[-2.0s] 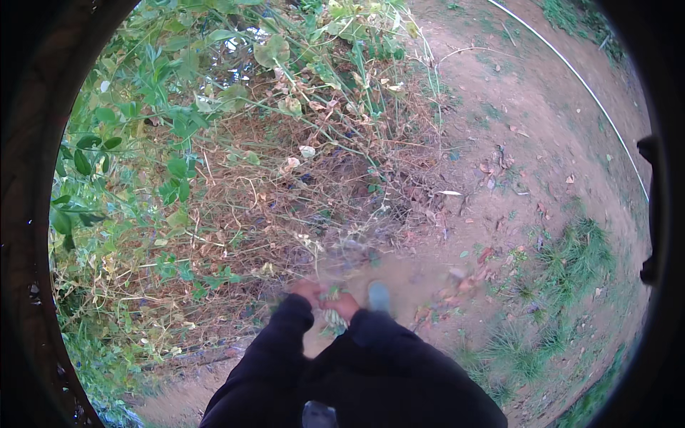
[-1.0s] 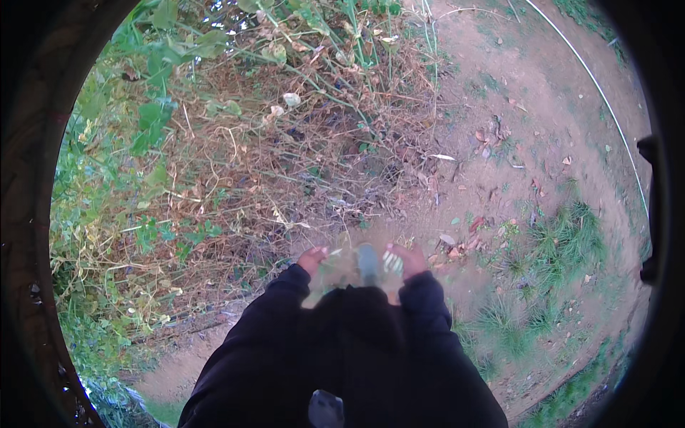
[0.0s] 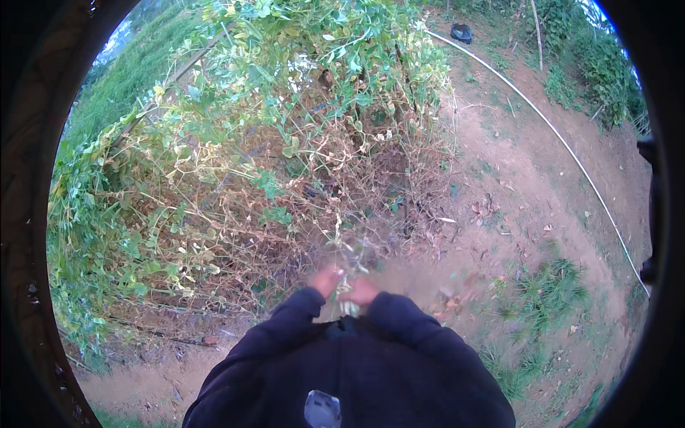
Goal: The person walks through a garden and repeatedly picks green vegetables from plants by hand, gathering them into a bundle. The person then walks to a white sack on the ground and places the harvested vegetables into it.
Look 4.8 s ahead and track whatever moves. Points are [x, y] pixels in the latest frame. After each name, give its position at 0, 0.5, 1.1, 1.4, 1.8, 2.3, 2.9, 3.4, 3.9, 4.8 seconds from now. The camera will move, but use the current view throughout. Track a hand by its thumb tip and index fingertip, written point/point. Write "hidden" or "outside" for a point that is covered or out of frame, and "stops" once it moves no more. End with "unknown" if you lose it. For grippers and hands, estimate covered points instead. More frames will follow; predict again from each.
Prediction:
bunch of pale green pea pods: [349, 305] [368, 307] [335, 269] [337, 266] [340, 230] [338, 268] [343, 309] [406, 291] [525, 302] [570, 227]
thin pea vine sprig: [340, 280] [331, 291] [317, 291] [319, 299] [310, 302] [314, 286] [318, 271] [327, 305] [347, 301] hidden
left hand: [340, 274]/[338, 270] [318, 271]/[315, 270] [312, 282]/[308, 283] [308, 285]/[306, 285] [297, 297]/[298, 300] [301, 269]/[307, 269] [292, 269]/[287, 271] [319, 327]/[320, 333] [377, 334]/[371, 334] [407, 252]/[403, 255]
right hand: [341, 297]/[345, 288] [361, 292]/[356, 294] [326, 258]/[324, 255] [333, 248]/[331, 250] [333, 218]/[336, 217] [322, 261]/[319, 259] [334, 292]/[330, 292] [414, 269]/[407, 271] [538, 286]/[536, 285] [578, 219]/[576, 216]

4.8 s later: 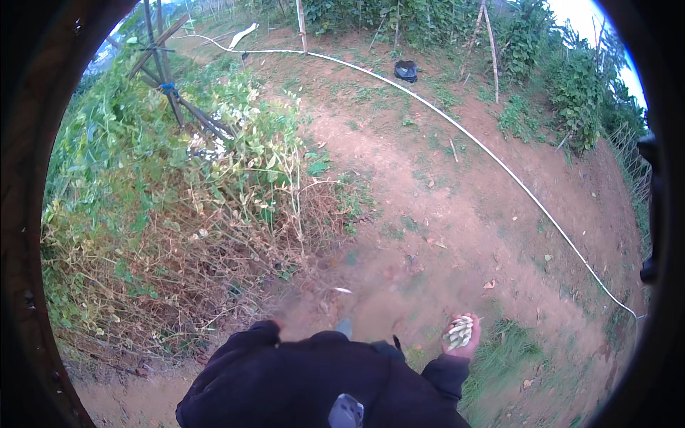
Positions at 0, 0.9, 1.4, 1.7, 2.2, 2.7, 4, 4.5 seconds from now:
bunch of pale green pea pods: [459, 332] [482, 219] [455, 182] [436, 139] [410, 102] [351, 93] [217, 137] [217, 137]
left hand: [284, 325]/[281, 326] [370, 245]/[365, 243] [371, 210]/[368, 214] [358, 173]/[360, 178] [356, 177]/[355, 180] [357, 164]/[357, 169] [292, 136]/[294, 142] [270, 137]/[271, 142]
right hand: [477, 320]/[473, 317] [507, 176]/[502, 174] [474, 131]/[468, 130] [446, 93]/[443, 92] [406, 65]/[402, 64] [346, 56]/[345, 56] [223, 86]/[226, 87] [263, 112]/[266, 113]

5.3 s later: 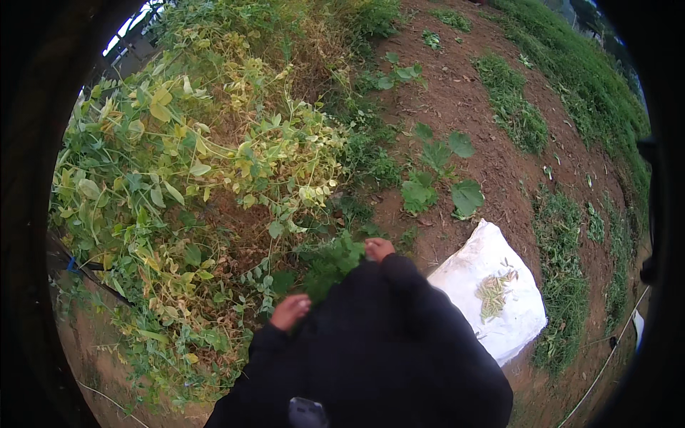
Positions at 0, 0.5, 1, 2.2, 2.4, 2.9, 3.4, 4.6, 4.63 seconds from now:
left hand: [303, 302]/[306, 296] [300, 307]/[303, 298] [326, 234]/[329, 239] [385, 116]/[387, 121] [364, 98]/[365, 103] [368, 69]/[370, 72] [393, 61]/[394, 65] [396, 21]/[393, 22] [394, 19]/[391, 19]
right hand: [370, 244]/[366, 241] [324, 215]/[321, 211] [329, 222]/[332, 224] [442, 140]/[438, 139] [435, 101]/[430, 102] [437, 78]/[433, 78] [449, 48]/[446, 49] [454, 15]/[450, 16] [452, 14]/[447, 15]

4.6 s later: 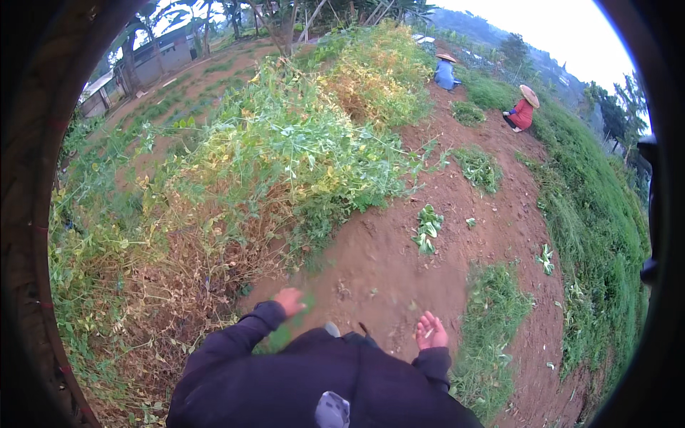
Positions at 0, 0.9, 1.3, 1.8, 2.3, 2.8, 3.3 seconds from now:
leafy green pea vines: [298, 142] [295, 107] [234, 89] [191, 102] [181, 142] [180, 152] [201, 128]
left hand: [306, 309]/[306, 299] [277, 116]/[282, 115] [217, 91]/[217, 88] [179, 84]/[181, 74] [147, 151]/[148, 141] [159, 180]/[157, 173] [233, 150]/[239, 140]
right hand: [438, 319]/[429, 314] [414, 242]/[406, 241] [354, 214]/[356, 211] [297, 158]/[305, 157] [214, 127]/[221, 123] [200, 147]/[205, 144] [205, 145]/[209, 142]

